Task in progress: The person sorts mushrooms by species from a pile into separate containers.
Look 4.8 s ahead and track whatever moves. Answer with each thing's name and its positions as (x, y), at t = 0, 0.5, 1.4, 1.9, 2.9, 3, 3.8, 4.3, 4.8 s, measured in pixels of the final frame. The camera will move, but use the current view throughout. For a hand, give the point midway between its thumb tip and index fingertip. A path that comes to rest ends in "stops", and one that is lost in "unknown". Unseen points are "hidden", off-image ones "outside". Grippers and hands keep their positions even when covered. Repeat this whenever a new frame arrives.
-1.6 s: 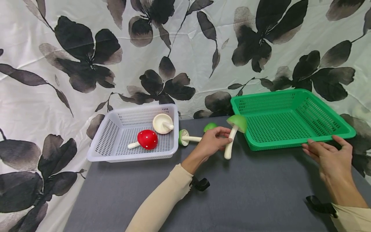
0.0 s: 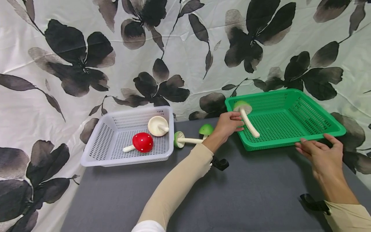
green-capped mushroom with long white stem: (244, 115) (252, 122) stops
small green-capped mushroom with white stem: (184, 140) (184, 140) (184, 140) (185, 137) (192, 134) (193, 133) (197, 127) (205, 122) (216, 118)
left hand: (248, 118) (232, 125) (205, 140) (201, 139) (201, 136) (201, 136) (204, 131) (212, 127) (224, 123)

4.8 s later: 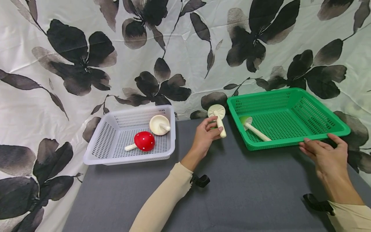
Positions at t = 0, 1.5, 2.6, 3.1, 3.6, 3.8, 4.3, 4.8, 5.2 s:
small green-capped mushroom with white stem: (218, 118) (248, 112) (250, 114) (248, 118) stops
left hand: (225, 123) (257, 117) (269, 122) (235, 122) (212, 128) (209, 131) (206, 137) (209, 140) (210, 143)

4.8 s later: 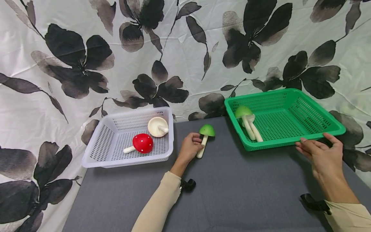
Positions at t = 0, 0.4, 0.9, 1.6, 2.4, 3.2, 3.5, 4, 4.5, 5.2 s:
green-capped mushroom with white stem: (206, 137) (206, 137) (205, 137) (208, 129) (217, 120) (232, 113) (239, 112) (253, 109) (261, 110) (294, 131)
left hand: (206, 141) (208, 144) (208, 143) (212, 135) (221, 127) (236, 119) (244, 118) (257, 115) (264, 118) (249, 123)

